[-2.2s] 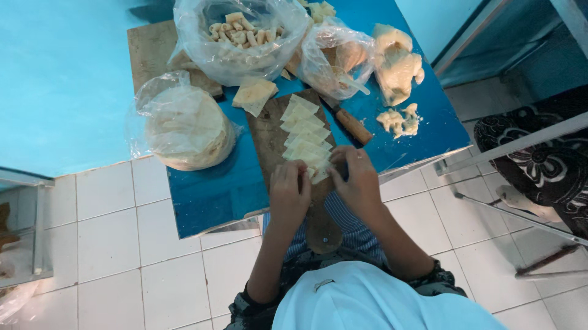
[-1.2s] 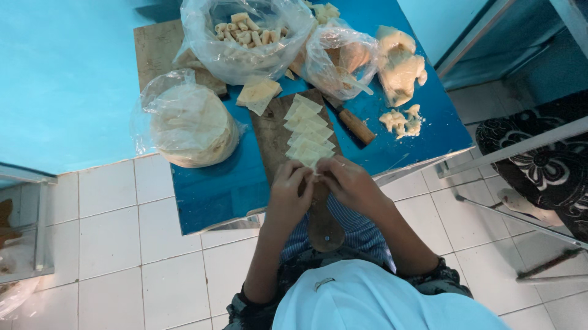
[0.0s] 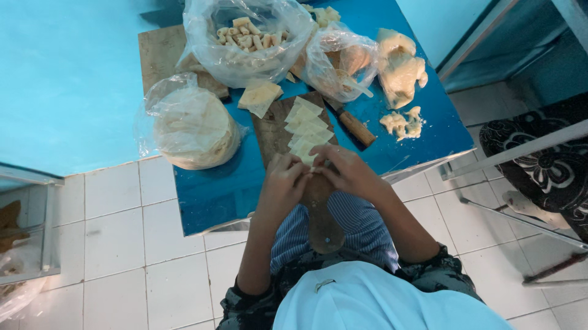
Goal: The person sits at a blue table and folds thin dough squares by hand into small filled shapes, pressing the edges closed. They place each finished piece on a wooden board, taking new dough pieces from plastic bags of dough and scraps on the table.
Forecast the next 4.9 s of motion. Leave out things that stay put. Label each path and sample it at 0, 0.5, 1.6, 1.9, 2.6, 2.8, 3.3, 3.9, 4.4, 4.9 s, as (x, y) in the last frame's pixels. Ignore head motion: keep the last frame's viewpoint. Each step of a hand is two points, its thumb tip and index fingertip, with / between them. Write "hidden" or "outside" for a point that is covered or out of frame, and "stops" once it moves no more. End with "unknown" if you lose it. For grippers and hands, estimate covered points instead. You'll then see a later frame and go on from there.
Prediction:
thin dough wrapper: (312, 170) (311, 168) (309, 142) (311, 157) hidden hidden hidden hidden hidden hidden
small white plastic spoon: (356, 86) (356, 86) (356, 86) (356, 86) hidden hidden hidden (357, 65) (349, 69) (364, 78)
left hand: (308, 175)/(306, 171) (303, 169)/(303, 163) (297, 157)/(289, 142) (314, 163)/(298, 141) (299, 157)/(279, 142) (300, 158)/(280, 142) (302, 160)/(285, 146) (302, 169)/(291, 161) (299, 164)/(294, 157) (295, 163)/(293, 156)
right hand: (319, 171)/(312, 152) (317, 163)/(310, 148) (317, 144)/(320, 133) (320, 156)/(316, 131) (324, 79)/(335, 38) (350, 85)/(357, 62) (343, 66)/(340, 47) (367, 59)/(376, 41) (356, 60)/(365, 40) (388, 77)/(402, 59)

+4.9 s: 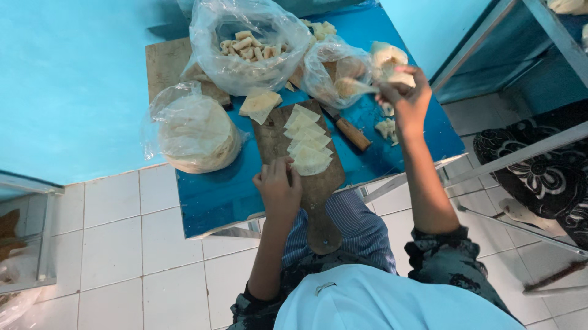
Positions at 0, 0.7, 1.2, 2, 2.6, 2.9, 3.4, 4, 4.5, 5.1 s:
small white plastic spoon: (360, 88) (323, 158) (322, 158) (329, 147) (352, 80) (344, 78) stops
left hand: (294, 170)/(292, 162) (292, 171)/(290, 163) (292, 171)/(291, 164) (297, 172)/(294, 165) (305, 168)/(294, 157) (297, 172)/(290, 161) (297, 167)/(296, 156) (306, 171)/(303, 155) (305, 177)/(305, 169) (308, 176)/(306, 169)
right hand: (383, 86)/(396, 70) (346, 157)/(351, 144) (346, 158)/(350, 145) (354, 144)/(359, 130) (368, 89)/(381, 62) (331, 170)/(336, 149) (324, 165)/(331, 141) (317, 171)/(325, 152) (322, 183)/(313, 151) (315, 172)/(312, 140)

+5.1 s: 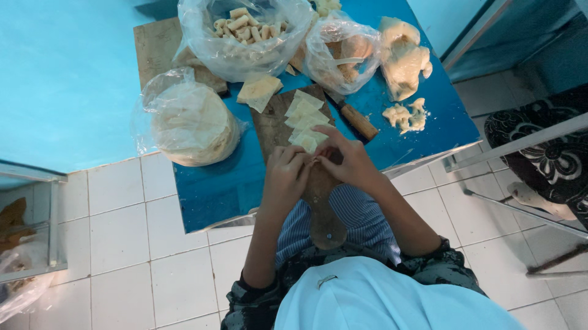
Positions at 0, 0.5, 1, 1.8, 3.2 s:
thin dough wrapper: (312, 159) (312, 156) (312, 154) (312, 154) (305, 144)
left hand: (311, 164)/(309, 158) (310, 164)/(308, 157) (304, 154)/(305, 150) (306, 156)/(305, 152) (299, 148)/(299, 142)
right hand: (318, 160)/(315, 127) (317, 161)/(309, 139) (316, 151)/(298, 120) (317, 150)/(303, 115) (315, 150)/(309, 124)

